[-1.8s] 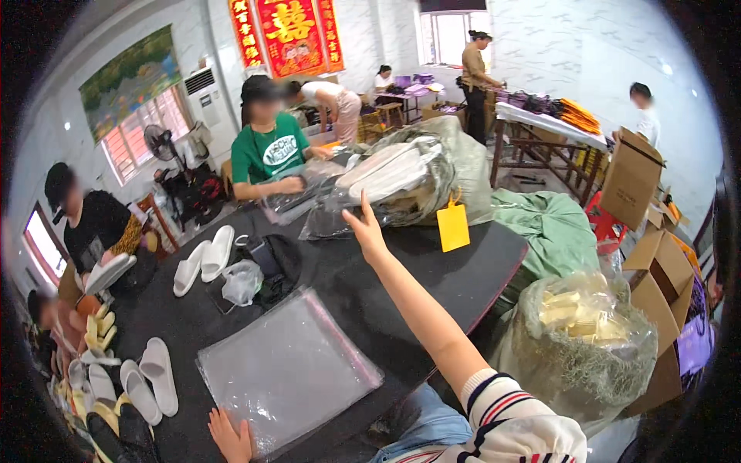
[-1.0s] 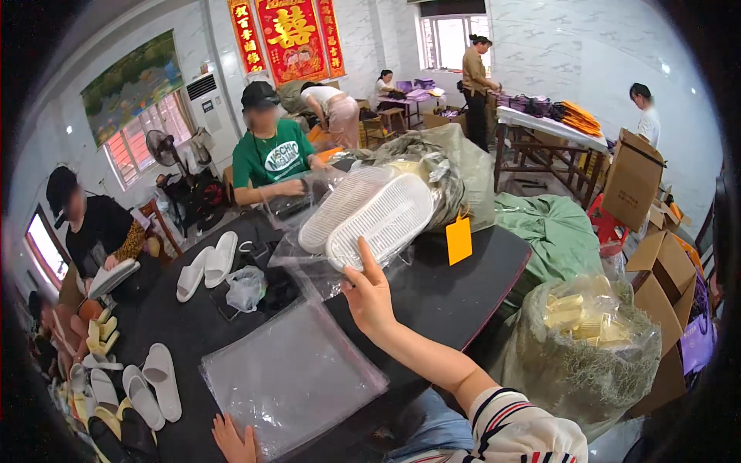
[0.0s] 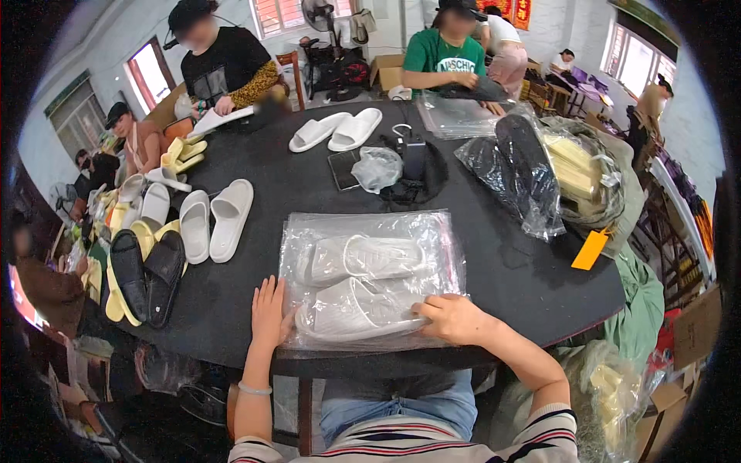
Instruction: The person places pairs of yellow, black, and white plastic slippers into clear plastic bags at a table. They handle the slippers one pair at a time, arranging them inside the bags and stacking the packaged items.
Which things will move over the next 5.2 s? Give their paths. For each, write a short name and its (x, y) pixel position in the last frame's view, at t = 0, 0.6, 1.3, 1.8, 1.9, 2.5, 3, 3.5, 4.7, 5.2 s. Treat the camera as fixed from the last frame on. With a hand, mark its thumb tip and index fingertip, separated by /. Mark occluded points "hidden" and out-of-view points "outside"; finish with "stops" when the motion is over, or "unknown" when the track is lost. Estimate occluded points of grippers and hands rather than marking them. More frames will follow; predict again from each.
pair of white slippers: (362, 286) (360, 281) (355, 285) (362, 284) (362, 283) (362, 283) (360, 281) (411, 267) (362, 275) (365, 277)
left hand: (296, 307)/(280, 279) (287, 310)/(282, 282) (268, 308)/(267, 299) (267, 315)/(262, 302) (267, 319)/(260, 304) (300, 291)/(293, 271) (304, 290)/(297, 270) (328, 299)/(302, 271) (336, 302)/(305, 273) (319, 294)/(309, 270)
right hand: (434, 334)/(421, 334) (420, 333)/(407, 334) (422, 289)/(417, 302) (429, 308)/(419, 314) (432, 310)/(418, 314) (410, 302)/(398, 272) (353, 293)/(348, 258) (408, 272)/(405, 255) (384, 262)/(387, 255) (422, 249)/(420, 245)

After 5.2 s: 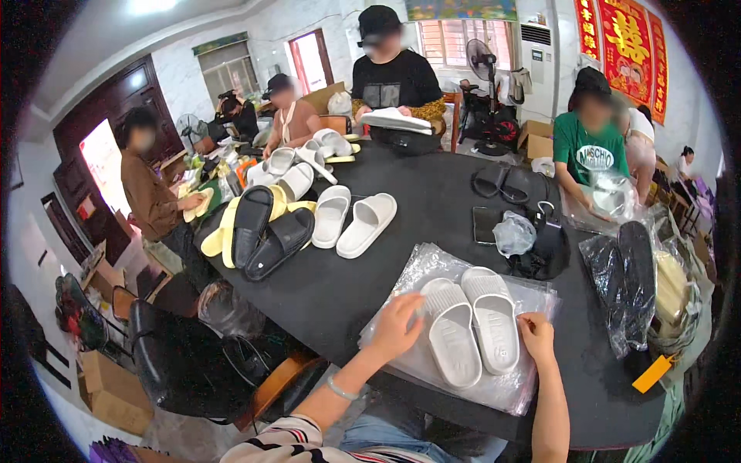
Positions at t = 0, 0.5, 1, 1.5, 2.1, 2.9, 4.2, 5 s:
pair of white slippers: (471, 324) (462, 321) (318, 262) (308, 258) (280, 240) stops
clear plastic bag: (457, 330) (461, 325) (462, 327) (464, 327) (466, 327) (464, 326) (475, 329) hidden
pair of black slippers: (622, 281) (622, 281) (622, 281) (622, 281) (622, 281) (622, 281) (646, 275) (465, 318)
clear plastic bag: (618, 287) (618, 287) (618, 287) (618, 287) (618, 287) (618, 287) (645, 292) (473, 325)
left hand: (425, 322)/(427, 297) (477, 321)/(465, 307) (324, 263)/(328, 256) (336, 291)/(322, 268) (301, 267)/(287, 247) (386, 286)/(386, 256) (429, 310)/(427, 282) (409, 301)/(415, 276)
right hand: (524, 320)/(524, 316) (521, 319)/(522, 316) (524, 321)/(525, 318) (527, 322)/(527, 319) (529, 324)/(528, 321) (518, 323)/(516, 318) (666, 339)/(671, 317) (544, 337)/(542, 352)

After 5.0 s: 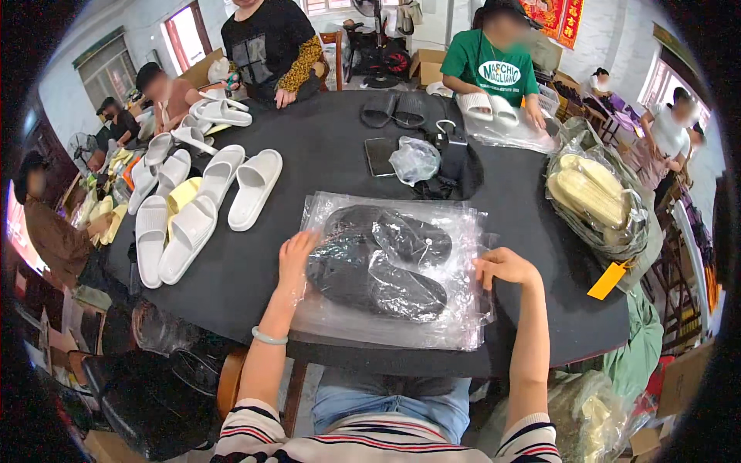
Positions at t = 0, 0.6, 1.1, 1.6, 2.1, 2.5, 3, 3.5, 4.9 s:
pair of black slippers: (380, 262) (384, 261) (382, 264) (389, 259) (446, 276) (558, 281) (488, 232) (374, 267) (273, 268)
left hand: (316, 259)/(314, 230) (314, 255)/(312, 238) (316, 254)/(313, 232) (349, 264)/(342, 236) (354, 271)/(343, 242) (342, 260)/(326, 237) (325, 252)/(315, 252) (310, 252)/(309, 243) (230, 210)/(219, 207)
right hand: (473, 263)/(476, 278) (462, 256)/(452, 268) (448, 278)/(438, 266) (399, 291)/(385, 270) (461, 292)/(458, 288) (563, 288)/(561, 283) (491, 240)/(490, 227) (409, 264)/(401, 249) (451, 256)/(446, 249)

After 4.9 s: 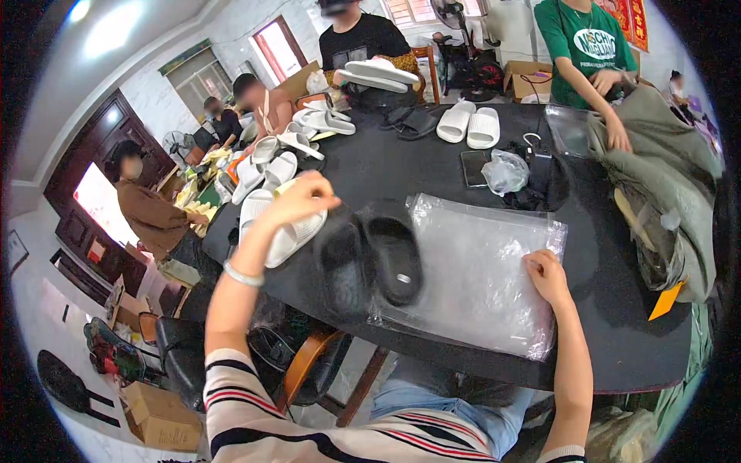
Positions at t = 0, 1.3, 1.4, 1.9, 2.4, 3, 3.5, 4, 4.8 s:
pair of black slippers: (368, 259) (269, 179) stops
pair of yellow slippers: hidden hidden hidden hidden (624, 200) (576, 220) (578, 224) (590, 252) (590, 252)
clear plastic bag: hidden hidden hidden hidden (625, 211) (573, 228) (579, 231) (590, 258) (472, 278)
large gray-green woven sack: (660, 185) (660, 185) (660, 185) (660, 185) (677, 96) (529, 11) stops
left hand: (335, 204)/(325, 201) (394, 232)/(385, 222) (406, 234)/(394, 216) (407, 254)/(395, 228) unknown
right hand: (532, 267)/(529, 259) (546, 239)/(559, 226) (556, 244)/(569, 231) (599, 225)/(593, 213) (697, 169)/(692, 168) (544, 261)/(571, 212) (565, 263)/(576, 253) (648, 239)/(643, 241) (548, 256)/(548, 260)

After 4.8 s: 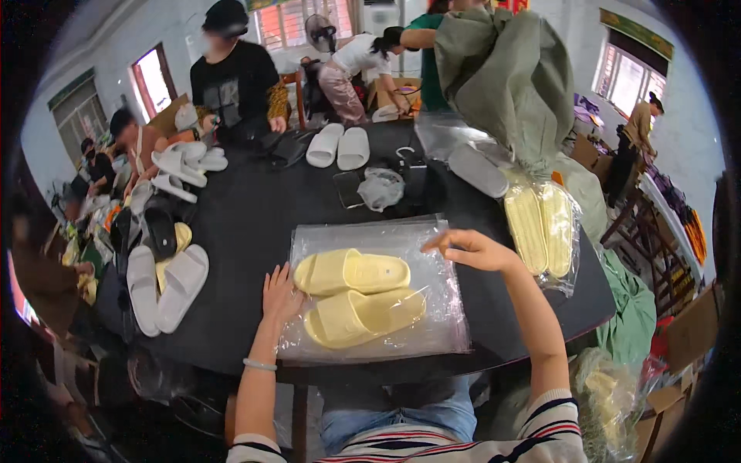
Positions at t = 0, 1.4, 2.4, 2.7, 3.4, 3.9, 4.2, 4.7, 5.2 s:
pair of yellow slippers: (359, 295) (362, 287) (381, 290) (381, 288) (431, 259) (490, 215) (403, 262) (399, 287) (400, 286)
clear plastic bag: (370, 295) (377, 292) (386, 290) (382, 291) (374, 294) (371, 294) (377, 298) (383, 296) (398, 292)
left hand: (305, 290)/(297, 269) (300, 293)/(294, 272) (307, 267)/(306, 260) (315, 252)/(320, 257) (279, 253)/(281, 256) (295, 256)/(296, 257) (299, 258)/(301, 257) (302, 269)/(291, 260) (284, 321)/(287, 306)
right hand: (444, 257)/(444, 260) (351, 293)/(350, 277) (368, 292)/(366, 279) (366, 292)/(362, 276) (419, 256)/(420, 247) (491, 214)/(487, 195) (401, 262)/(393, 248) (385, 286)/(386, 277) (388, 287)/(390, 279)

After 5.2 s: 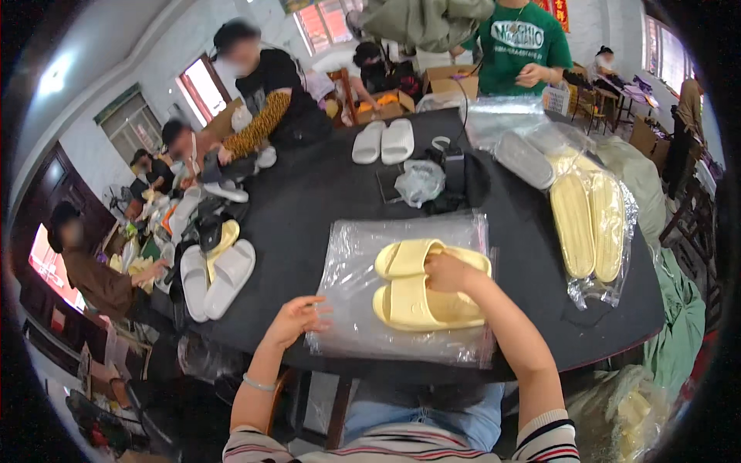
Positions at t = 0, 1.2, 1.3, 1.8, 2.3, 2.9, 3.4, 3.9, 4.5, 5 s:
pair of yellow slippers: (431, 285) (435, 302) (435, 303) (435, 301) (437, 283) (443, 288) (431, 242) (392, 293) (410, 298) (395, 297)
clear plastic bag: (403, 294) (399, 287) (400, 287) (405, 291) (410, 287) (404, 288) (413, 286) (413, 286) (413, 286) (384, 302)
left hand: (317, 313)/(323, 298) (324, 332)/(329, 305) (324, 332)/(330, 304) (346, 250)/(347, 239) (339, 258)/(336, 238) (348, 316)/(342, 284) (342, 304)/(341, 280) (361, 325)/(366, 302) (359, 314)/(365, 309) (416, 309)/(403, 292)
right hand: (425, 283)/(428, 275) (441, 298)/(433, 294) (442, 299)/(432, 295) (440, 297)/(429, 292) (435, 278)/(436, 270) (448, 283)/(447, 278) (450, 249)/(446, 236) (387, 296)/(394, 285) (444, 267)/(446, 262) (449, 268)/(450, 264)

